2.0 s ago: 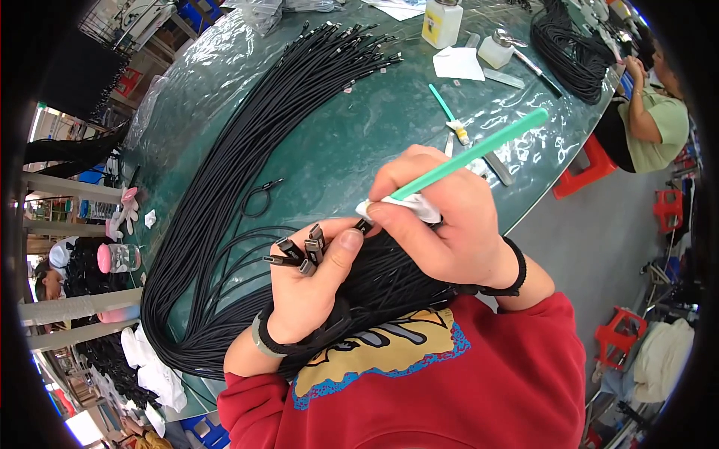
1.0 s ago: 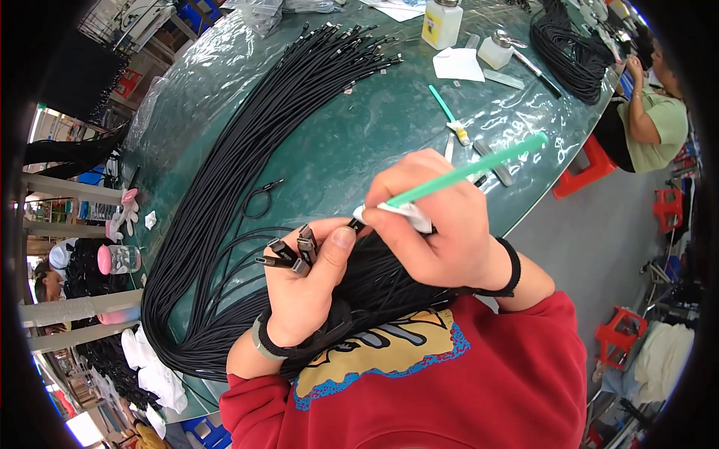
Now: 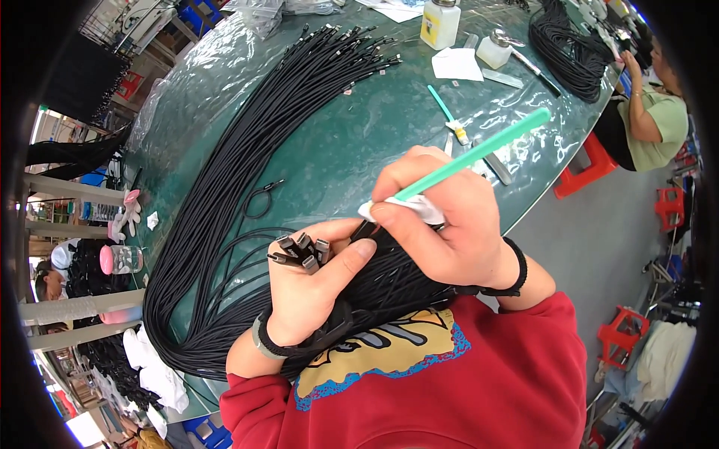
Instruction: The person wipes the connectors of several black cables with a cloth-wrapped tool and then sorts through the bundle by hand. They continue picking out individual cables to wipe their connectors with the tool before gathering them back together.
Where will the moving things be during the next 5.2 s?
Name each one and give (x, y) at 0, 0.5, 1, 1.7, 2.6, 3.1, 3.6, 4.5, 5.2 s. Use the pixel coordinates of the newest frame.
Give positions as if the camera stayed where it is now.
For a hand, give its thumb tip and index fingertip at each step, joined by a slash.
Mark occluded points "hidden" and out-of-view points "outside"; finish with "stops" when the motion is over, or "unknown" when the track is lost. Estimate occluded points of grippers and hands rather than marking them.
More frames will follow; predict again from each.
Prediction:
green stick tool with white cloth wrap: (455, 165) (452, 167) (459, 184) (466, 159) (462, 153) (460, 159) (444, 202) (429, 162) (447, 207)
handful of black cables with connectors: (306, 254) (303, 256) (301, 251) (325, 263) (356, 232) (330, 235) (328, 256) (318, 249) (318, 253)
left hand: (366, 246)/(366, 224) (362, 245)/(359, 224) (356, 242)/(359, 226) (374, 243)/(375, 219) (383, 223)/(395, 235) (361, 226)/(383, 216) (362, 247)/(378, 235) (352, 245)/(373, 236) (374, 248)/(376, 228)
right hand: (384, 206)/(389, 196) (386, 204)/(387, 199) (385, 207)/(389, 199) (403, 205)/(399, 197) (414, 203)/(411, 190) (407, 211)/(404, 198) (384, 236)/(382, 227) (379, 210)/(381, 202) (384, 227)/(383, 221)

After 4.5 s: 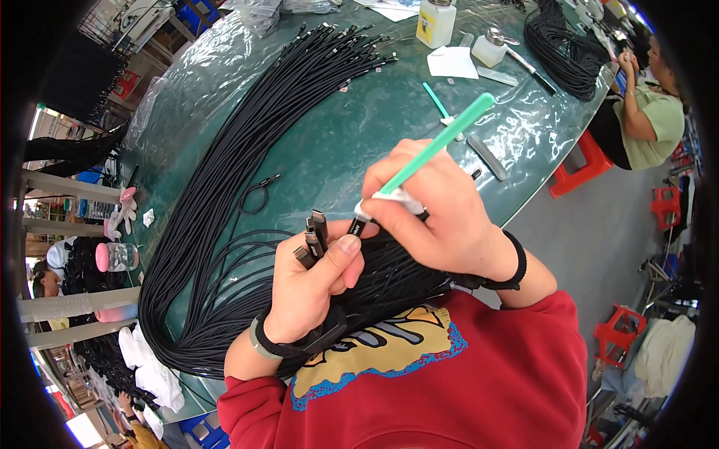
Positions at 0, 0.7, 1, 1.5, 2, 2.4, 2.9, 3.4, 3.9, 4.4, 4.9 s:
green stick tool with white cloth wrap: (425, 155) (443, 198) (446, 168) (452, 181) (443, 164) (462, 171) (463, 135) (463, 144) (457, 161) (456, 187) (436, 156)
handful of black cables with connectors: (315, 242) (314, 245) (308, 241) (306, 239) (311, 243) (317, 243) (355, 233) (321, 218) (357, 241) (342, 250) (336, 248)
left hand: (349, 238)/(369, 229) (370, 241)/(372, 221) (365, 245)/(368, 223) (363, 242)/(363, 221) (366, 242)/(368, 223) (369, 245)/(375, 228) (391, 229)/(395, 210) (347, 203)/(368, 206) (384, 236)/(400, 243) (372, 244)/(390, 244) (365, 240)/(385, 244)
right hand: (375, 202)/(377, 194) (380, 219)/(379, 212) (383, 210)/(384, 204) (389, 217)/(391, 213) (389, 198)/(394, 193) (397, 202)/(401, 194) (417, 178)/(419, 169) (414, 186)/(416, 178) (405, 213)/(404, 203) (398, 219)/(397, 214) (390, 207)/(391, 198)

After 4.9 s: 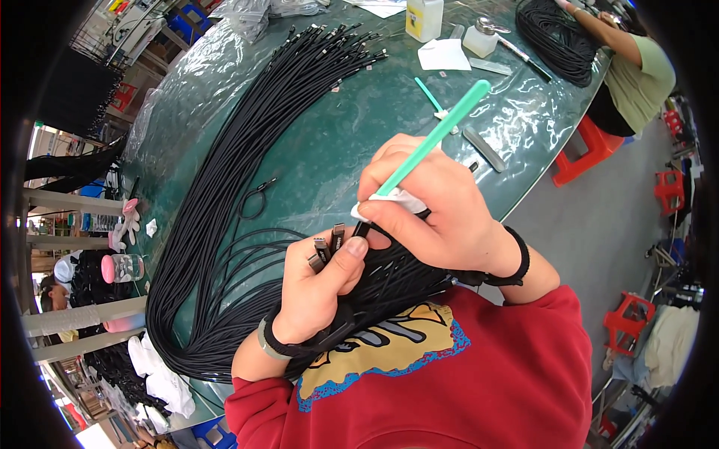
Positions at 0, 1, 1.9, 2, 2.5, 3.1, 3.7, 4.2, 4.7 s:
green stick tool with white cloth wrap: (422, 149) (458, 167) (444, 169) (448, 169) (445, 175) (435, 126) (451, 135) (442, 190) (431, 153)
handful of black cables with connectors: (329, 248) (311, 244) (306, 246) (308, 246) (312, 242) (338, 235) (314, 226) (316, 254) (313, 252)
left hand: (358, 239)/(379, 242) (366, 240)/(366, 221) (360, 242)/(356, 221) (360, 243)/(357, 220) (361, 240)/(361, 220) (373, 221)/(377, 208) (328, 205)/(356, 183) (352, 238)/(373, 217) (351, 238)/(371, 223)
right hand: (379, 204)/(378, 196) (395, 204)/(398, 191) (386, 215)/(388, 206) (383, 210)/(386, 204) (377, 201)/(380, 196) (397, 175)/(396, 168) (406, 181)/(408, 170) (375, 219)/(375, 212) (373, 201)/(376, 191)

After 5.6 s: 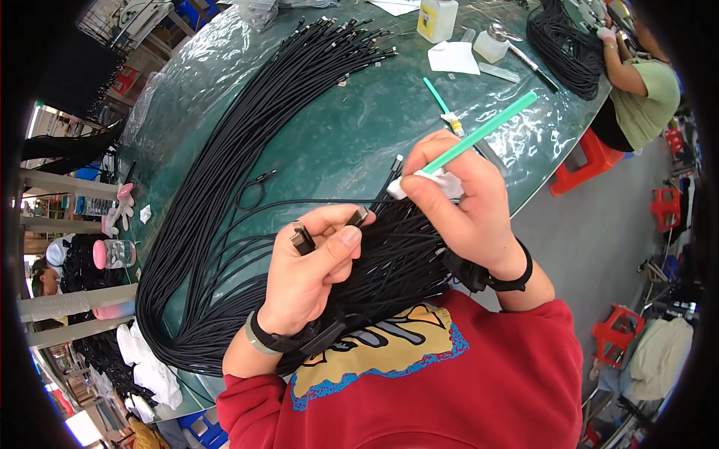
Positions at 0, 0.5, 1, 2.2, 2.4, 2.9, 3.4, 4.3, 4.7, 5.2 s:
green stick tool with white cloth wrap: (463, 145) (462, 169) (447, 179) (450, 180) (456, 169) (458, 142) (485, 137) (359, 208) (371, 236) (405, 161)
handful of black cables with connectors: (304, 239) (310, 247) (303, 240) (303, 246) (300, 245) (312, 237) (324, 240) (340, 267) (332, 266) (329, 262)
flat gray file: (490, 156) (490, 156) (490, 156) (490, 156) (490, 156) (490, 156) (483, 150) (367, 200) (378, 215) (403, 188)
left hand: (354, 231)/(369, 219) (364, 234)/(364, 213) (357, 229)/(355, 212) (354, 232)/(359, 219) (352, 231)/(356, 218) (362, 222)/(365, 212) (376, 229)/(386, 221) (384, 257)/(387, 243) (379, 253)/(385, 239) (373, 254)/(385, 240)
right hand: (403, 193)/(409, 178) (382, 208)/(386, 201) (380, 205)/(385, 201) (388, 199)/(390, 195) (387, 199)/(388, 194) (405, 181)/(409, 173) (499, 158)/(501, 146) (368, 208)/(355, 163) (378, 223)/(362, 179) (396, 182)/(385, 143)

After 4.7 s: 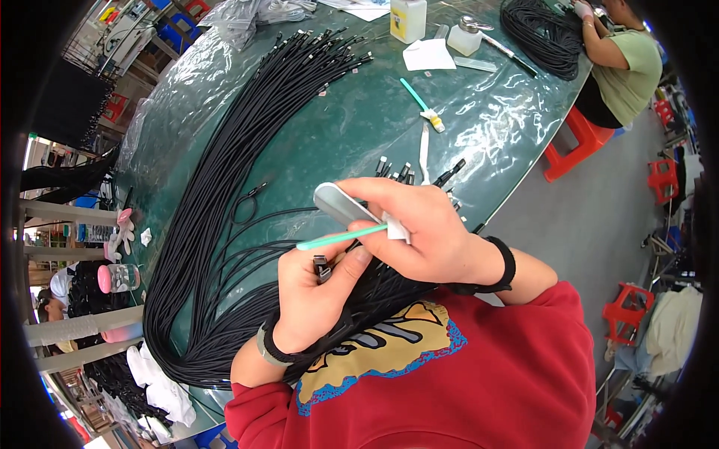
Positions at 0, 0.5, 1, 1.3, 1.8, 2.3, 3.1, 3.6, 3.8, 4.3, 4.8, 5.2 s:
green stick tool with white cloth wrap: (355, 235) (381, 161) (356, 206) (377, 149) (391, 240) (426, 232) (367, 248) (378, 160) (400, 191) (404, 242) (472, 119) (497, 102)
handful of black cables with connectors: (324, 268) (319, 264) (362, 291) (325, 268) (294, 254) (304, 264) (325, 261) (325, 263) (317, 256) (306, 250) (346, 208) (326, 236)
flat gray file: (355, 212) (378, 185) (363, 203) (376, 180) (379, 219) (392, 217) (360, 215) (373, 184) (378, 201) (386, 218) (473, 132) (466, 145)
left hand: (367, 252)/(372, 238) (361, 252)/(371, 238) (364, 249)/(366, 232) (362, 245)/(366, 240) (335, 240)/(358, 250) (342, 239)/(356, 235) (359, 251)/(367, 242) (354, 241)/(362, 241) (349, 235)/(364, 246) (334, 223)/(355, 237) (373, 191)/(376, 175) (357, 210)/(376, 200)
right hand: (360, 222)/(341, 182) (374, 181)/(362, 146) (370, 218)/(353, 185) (370, 181)/(355, 149) (389, 223)/(365, 189) (405, 230)/(380, 188) (368, 225)/(343, 184) (372, 179)/(357, 146) (379, 203)/(359, 164) (393, 224)/(373, 191) (470, 130)/(468, 119) (477, 108)/(467, 127)

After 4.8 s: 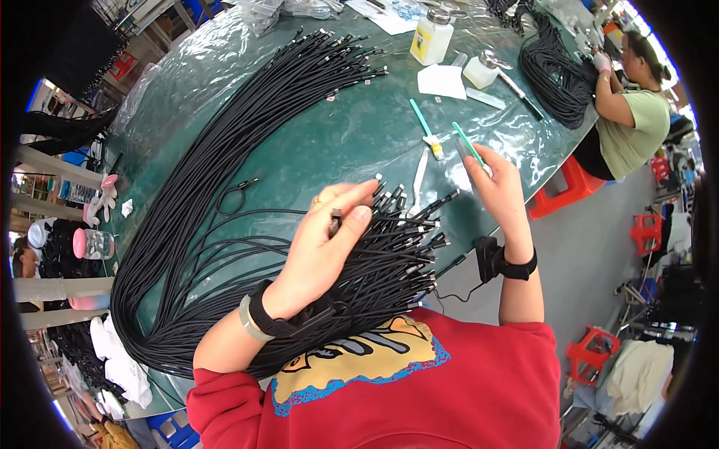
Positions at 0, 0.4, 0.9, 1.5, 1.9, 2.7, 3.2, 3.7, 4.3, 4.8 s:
green stick tool with white cloth wrap: (473, 152) (502, 142) (470, 143) (447, 162) (381, 243) (331, 182) (331, 155) (419, 183) (319, 205) (318, 175)
handful of black cables with connectors: (337, 221) (313, 245) (302, 271) (306, 285) (308, 287) (311, 279) (311, 294) (291, 274) (311, 294) (322, 305)
flat gray file: (471, 164) (464, 178) (466, 180) (435, 193) (375, 252) (331, 208) (334, 186) (393, 225) (323, 211) (328, 192)
left hand: (367, 209)/(372, 193) (348, 225)/(368, 217) (340, 248)/(361, 240) (344, 264)/(359, 257) (344, 269)/(357, 262) (340, 261)/(354, 256) (357, 276)/(374, 274) (351, 271)/(363, 266) (357, 284)/(359, 269) (351, 283)/(351, 269)
right hand: (469, 162)/(468, 150) (483, 144)/(468, 160) (449, 150)/(440, 166) (434, 186)/(432, 178) (370, 253)/(355, 236) (338, 207)/(327, 188) (333, 188)/(325, 174) (393, 210)/(374, 198) (341, 215)/(325, 190) (335, 197)/(327, 178)

